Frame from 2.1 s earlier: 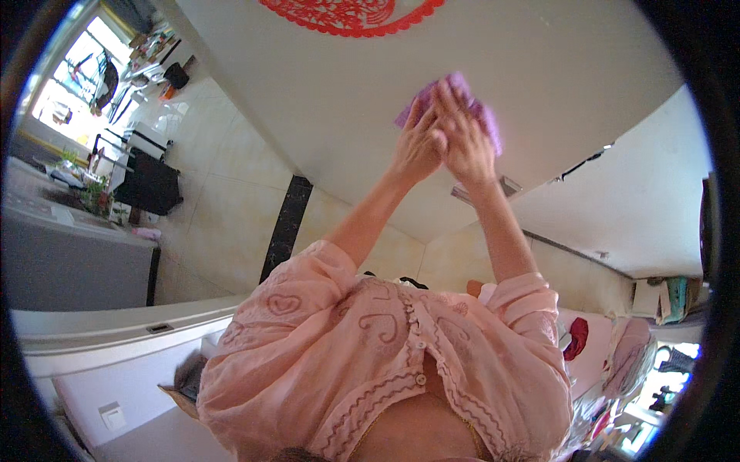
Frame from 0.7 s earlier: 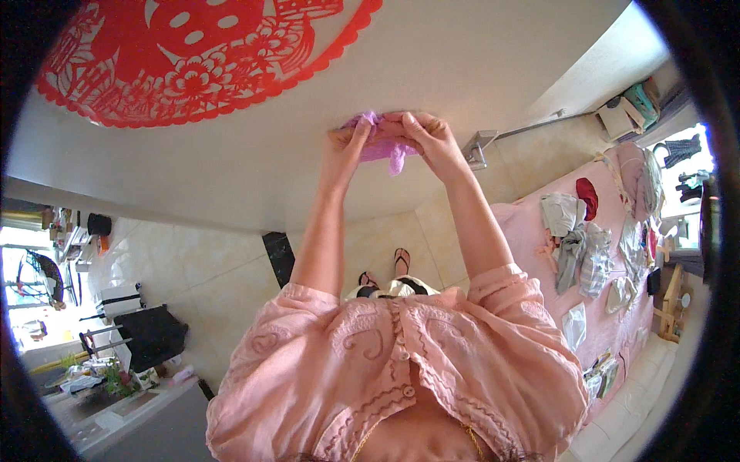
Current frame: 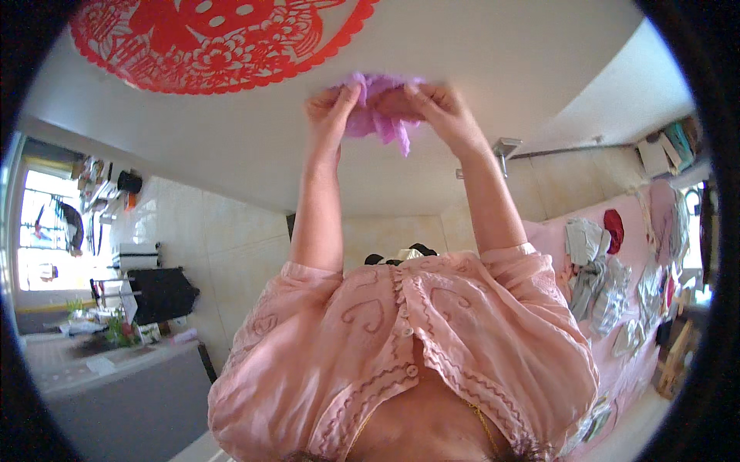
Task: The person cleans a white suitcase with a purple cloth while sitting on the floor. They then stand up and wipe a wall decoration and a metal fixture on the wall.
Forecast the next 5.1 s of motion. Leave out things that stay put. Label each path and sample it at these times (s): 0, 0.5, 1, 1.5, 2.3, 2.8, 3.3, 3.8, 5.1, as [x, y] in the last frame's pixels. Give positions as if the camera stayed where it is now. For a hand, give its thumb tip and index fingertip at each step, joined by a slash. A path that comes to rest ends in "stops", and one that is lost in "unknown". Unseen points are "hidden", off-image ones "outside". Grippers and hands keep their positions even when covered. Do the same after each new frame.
purple cloth: [379, 107] [360, 135] [341, 127] [332, 127] [269, 109] [304, 149] [268, 131] [278, 145] [262, 149]
left hand: [355, 85]/[358, 98] [337, 121]/[338, 128] [317, 117]/[321, 134] [304, 121]/[309, 134] [251, 111]/[252, 106] [285, 148]/[289, 145] [242, 132]/[264, 129] [263, 136]/[270, 141] [248, 142]/[252, 140]
right hand: [406, 92]/[394, 99] [381, 133]/[382, 140] [357, 117]/[360, 124] [353, 125]/[348, 129] [292, 107]/[293, 109] [316, 152]/[314, 153] [273, 129]/[279, 132] [282, 127]/[286, 138] [267, 147]/[271, 146]

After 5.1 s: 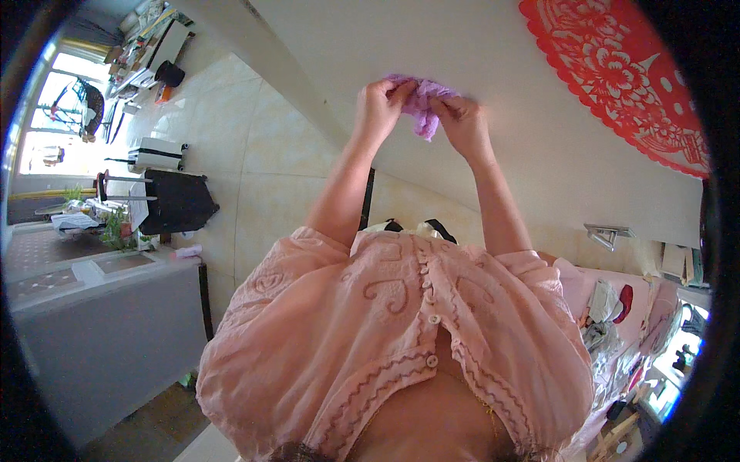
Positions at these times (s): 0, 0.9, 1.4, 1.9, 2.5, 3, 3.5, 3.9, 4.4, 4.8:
purple cloth: [423, 102] [375, 62] [378, 111] [348, 52] [373, 110] [394, 82] [423, 132] [439, 133] [481, 151] [477, 160]
left hand: [411, 85]/[412, 85] [359, 44]/[363, 44] [367, 100]/[372, 100] [331, 32]/[337, 31] [364, 100]/[363, 101] [384, 66]/[383, 68] [415, 125]/[405, 123] [430, 125]/[428, 125] [476, 146]/[465, 143] [469, 154]/[464, 157]
right hand: [434, 103]/[433, 103] [388, 60]/[389, 57] [384, 109]/[381, 106] [357, 42]/[359, 39] [370, 108]/[368, 104] [410, 80]/[410, 77] [425, 132]/[423, 126] [448, 132]/[444, 124] [490, 150]/[488, 144] [483, 162]/[479, 155]

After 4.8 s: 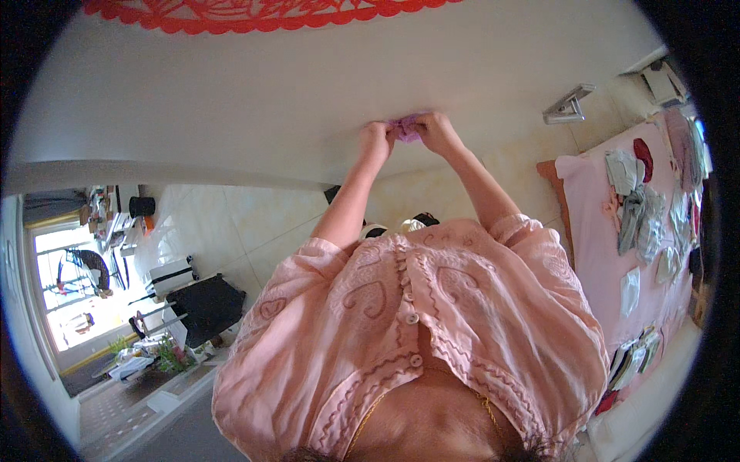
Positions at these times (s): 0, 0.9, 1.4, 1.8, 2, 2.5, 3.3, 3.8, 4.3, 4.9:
purple cloth: [406, 128] [242, 87] [265, 130] [231, 104] [231, 108] [244, 140] [227, 114] [270, 109] [276, 65] [297, 52]
left hand: [395, 128]/[395, 134] [226, 93]/[222, 92] [255, 132]/[251, 131] [224, 110]/[218, 107] [222, 108]/[213, 103] [222, 140]/[239, 133] [217, 119]/[217, 111] [265, 116]/[261, 113] [245, 84]/[243, 80] [267, 71]/[271, 64]
right hand: [411, 127]/[404, 123] [251, 63]/[256, 63] [274, 119]/[280, 120] [236, 90]/[245, 91] [241, 90]/[244, 90] [238, 131]/[235, 126] [236, 100]/[234, 93] [276, 92]/[275, 91] [301, 46]/[302, 38] [318, 41]/[318, 35]

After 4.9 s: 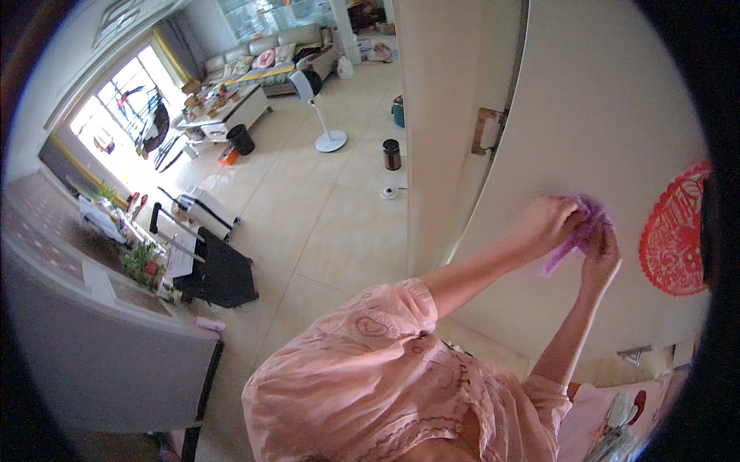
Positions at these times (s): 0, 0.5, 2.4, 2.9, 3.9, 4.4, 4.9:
purple cloth: [583, 225] [540, 263] [598, 282] [586, 306] [603, 317] [653, 306] [639, 301]
left hand: [572, 221]/[573, 218] [538, 258]/[538, 256] [599, 274]/[602, 280] [586, 299]/[583, 300] [606, 310]/[605, 310] [650, 294]/[645, 298] [642, 291]/[638, 291]
right hand: [591, 229]/[590, 222] [552, 262]/[549, 259] [608, 282]/[610, 274] [594, 304]/[593, 301] [611, 312]/[607, 312] [674, 326]/[668, 313] [648, 305]/[640, 291]

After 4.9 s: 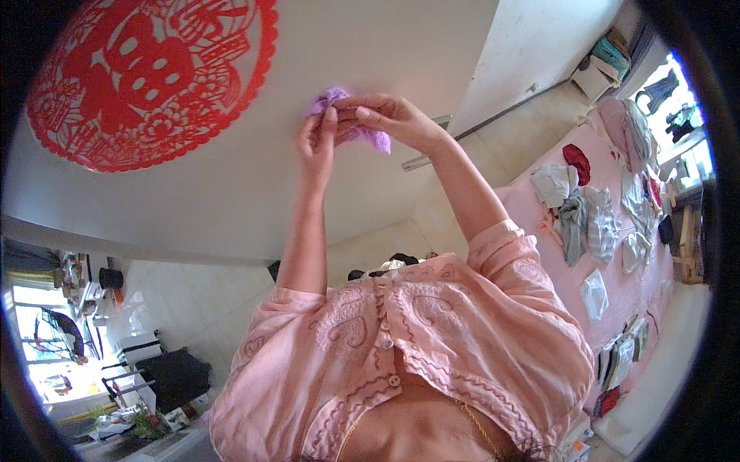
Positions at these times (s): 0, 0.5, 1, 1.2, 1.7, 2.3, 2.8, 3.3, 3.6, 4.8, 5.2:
purple cloth: [347, 118] [396, 121] [430, 127] [435, 126] [430, 149] [419, 158] [421, 156] [433, 132] [429, 156] [431, 134] [436, 130]
left hand: [331, 109]/[343, 108] [388, 124]/[383, 120] [405, 165]/[398, 161] [404, 164]/[397, 162] [407, 163]/[402, 161] [408, 162]/[400, 157] [387, 179]/[374, 168] [419, 168]/[411, 160] [411, 164]/[404, 158] stops
right hand: [362, 108]/[343, 106] [413, 116]/[399, 106] [423, 132]/[419, 122] [415, 133]/[412, 127] [427, 153]/[427, 144] [428, 140]/[420, 146] [426, 144]/[430, 141] [439, 131]/[441, 123] [430, 151]/[430, 146] [432, 133]/[432, 126] [433, 131]/[432, 123]

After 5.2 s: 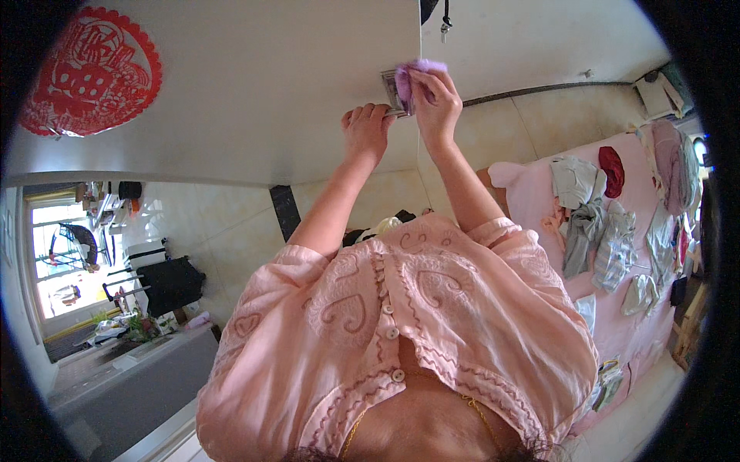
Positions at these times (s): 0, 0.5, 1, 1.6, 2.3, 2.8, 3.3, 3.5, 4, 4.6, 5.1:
purple cloth: [416, 81] [418, 73] [426, 71] [430, 69] [408, 72] [408, 104] [340, 127] [351, 93] [368, 105] [351, 123] [338, 106]
left hand: [392, 118]/[386, 110] [398, 116]/[394, 106] [404, 116]/[399, 105] [406, 116]/[402, 105] [402, 114]/[398, 104] [377, 94]/[379, 90] [319, 117]/[320, 117] [350, 100]/[341, 90] [365, 107]/[365, 102] [346, 121]/[347, 114] [327, 107]/[328, 98]
right hand: [413, 82]/[411, 73] [409, 86]/[400, 73] [420, 87]/[410, 73] [422, 83]/[412, 73] [407, 83]/[397, 72] [413, 77]/[403, 74] [367, 125]/[356, 113] [409, 125]/[403, 117] [407, 119]/[396, 109] [393, 123]/[387, 113] [404, 116]/[401, 112]

